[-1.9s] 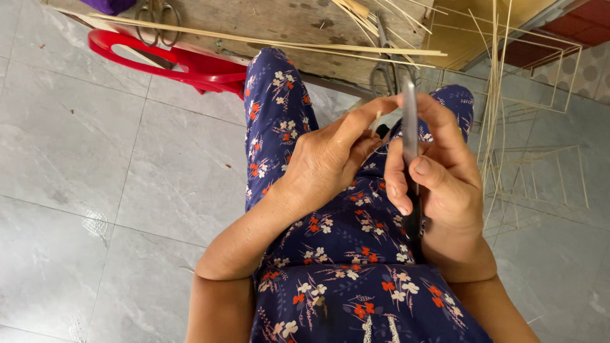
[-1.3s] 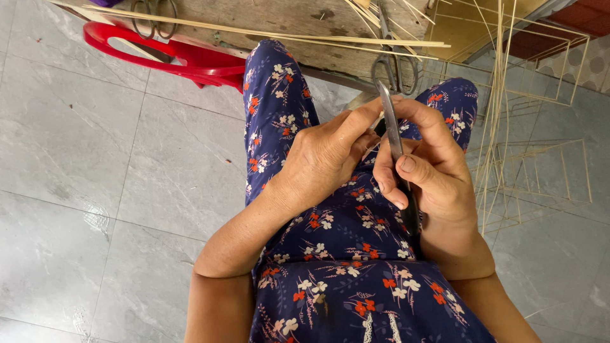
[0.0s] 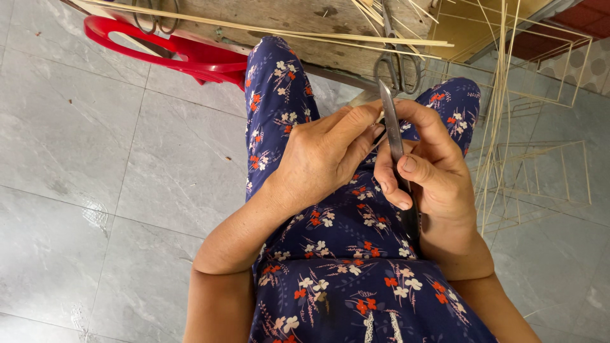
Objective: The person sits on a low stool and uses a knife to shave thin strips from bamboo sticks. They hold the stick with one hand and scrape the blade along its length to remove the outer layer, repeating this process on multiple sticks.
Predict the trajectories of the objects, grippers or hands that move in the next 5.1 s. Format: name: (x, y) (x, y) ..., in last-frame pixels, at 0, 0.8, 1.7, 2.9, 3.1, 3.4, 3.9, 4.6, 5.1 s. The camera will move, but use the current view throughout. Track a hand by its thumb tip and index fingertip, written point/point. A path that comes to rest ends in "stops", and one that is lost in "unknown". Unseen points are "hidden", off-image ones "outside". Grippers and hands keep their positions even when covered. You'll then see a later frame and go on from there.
black-handled knife: (398, 157) (392, 156) (394, 153) (399, 154) (408, 151) (401, 148) (394, 148) (382, 159) (386, 160)
thin bamboo strip: (379, 117) (380, 108) (381, 112) (388, 113) (394, 115) (388, 107) (383, 105) (360, 119) (378, 93)
left hand: (376, 130)/(382, 104) (364, 126)/(383, 88) (370, 116)/(382, 94) (381, 122)/(384, 106) (379, 126)/(383, 110) (378, 118)/(380, 103) (379, 109)/(371, 102) (367, 102)/(357, 80) (386, 95)/(384, 86)
right hand: (403, 156)/(389, 106) (394, 158)/(387, 103) (405, 145)/(393, 102) (413, 145)/(398, 102) (421, 146)/(405, 100) (411, 141)/(397, 99) (401, 144)/(389, 102) (384, 142)/(367, 107) (382, 138)/(374, 103)

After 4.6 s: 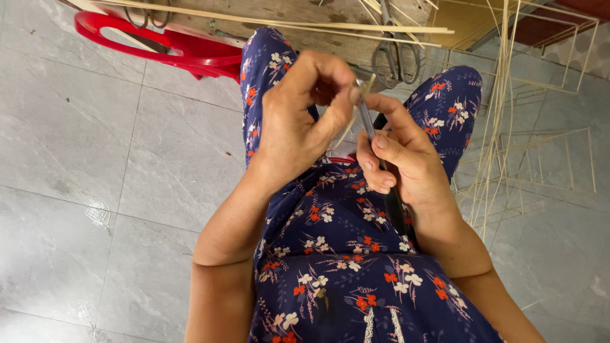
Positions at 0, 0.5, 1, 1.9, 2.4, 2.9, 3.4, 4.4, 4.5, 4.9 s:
black-handled knife: (378, 154) (383, 156) (385, 146) (386, 136) (386, 129) (384, 142) (358, 153) (363, 143) stops
thin bamboo strip: (355, 114) (372, 87) (389, 85) (379, 80) (379, 84) (389, 74) (348, 88) (340, 86) (343, 80) (347, 81)
thin bamboo strip: hidden hidden hidden hidden hidden hidden hidden (324, 55) (334, 53) (339, 48)
left hand: (361, 97)/(349, 74) (380, 89)/(377, 80) (361, 81)/(351, 33) (366, 97)/(367, 90) (371, 98)/(370, 86) (388, 78)/(382, 70) (377, 17)/(363, 26) unknown
right hand: (380, 137)/(362, 101) (378, 133)/(369, 97) (385, 123)/(373, 97) (389, 114)/(377, 87) (393, 107)/(382, 92) (383, 113)/(369, 89) (350, 124)/(343, 109) (348, 113)/(343, 104) (353, 110)/(347, 101) (353, 113)/(348, 104)

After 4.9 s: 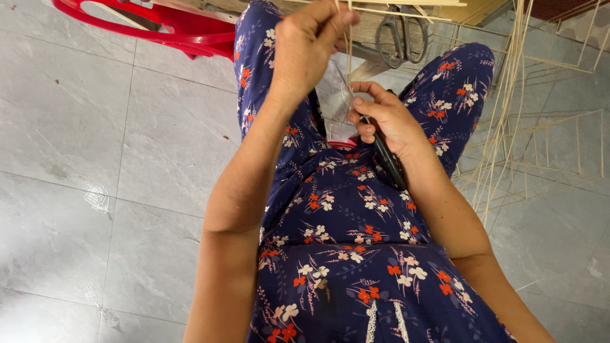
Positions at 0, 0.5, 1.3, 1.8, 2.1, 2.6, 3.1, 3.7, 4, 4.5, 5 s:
black-handled knife: (370, 128) (380, 143) (385, 121) (405, 144) (479, 151) (470, 158) (483, 142) (390, 139) (385, 148) (410, 138) (434, 124)
thin bamboo strip: (350, 62) (343, 54) (337, 56) (334, 46) (361, 44) (351, 52) (371, 56) (406, 63) (391, 80) (388, 111) (386, 109)
thin bamboo strip: (340, 24) (332, 43) (322, 67) (315, 59) (310, 60) (326, 45) stops
right hand: (356, 97)/(350, 87) (367, 106)/(359, 102) (369, 104)/(367, 95) (383, 117)/(384, 122) (460, 128)/(458, 130) (447, 145)/(448, 146) (485, 112)/(475, 99) (384, 130)/(371, 86) (380, 140)/(373, 102) (405, 129)/(401, 104) (428, 115)/(428, 82)

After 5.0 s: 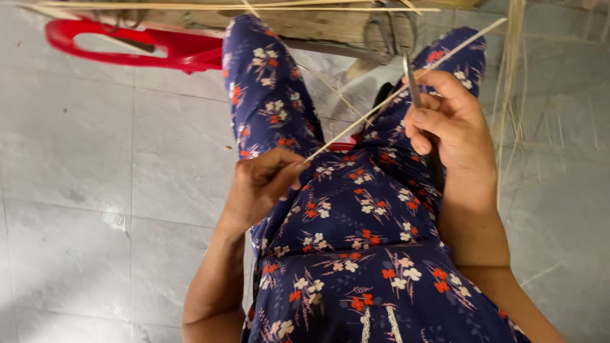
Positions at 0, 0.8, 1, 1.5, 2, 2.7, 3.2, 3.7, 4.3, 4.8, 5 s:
black-handled knife: (422, 122) (460, 109) (495, 99) (386, 138) (363, 152) (394, 147) hidden hidden (539, 92) (485, 128) (430, 133)
thin bamboo strip: (372, 112) (367, 126) (331, 106) (355, 104) (336, 115) (369, 105) hidden hidden hidden hidden hidden
thin bamboo strip: (300, 67) (300, 67) (300, 67) (300, 67) (300, 67) (300, 67) (300, 67) (300, 67) (326, 76) (306, 59) (286, 89)
left hand: (299, 165)/(305, 166) (281, 176)/(285, 177) (269, 165)/(274, 164) (330, 136)/(334, 125) (321, 134)/(325, 137) (344, 137)/(349, 135) (347, 139)/(346, 124) (330, 104)/(304, 94) (322, 80)/(321, 72) (314, 89)/(306, 58) (284, 118)/(287, 100)
right hand: (415, 114)/(411, 82) (458, 88)/(461, 63) (496, 74)/(500, 51) (376, 127)/(364, 88) (348, 151)/(334, 112) (374, 135)/(373, 104) unknown

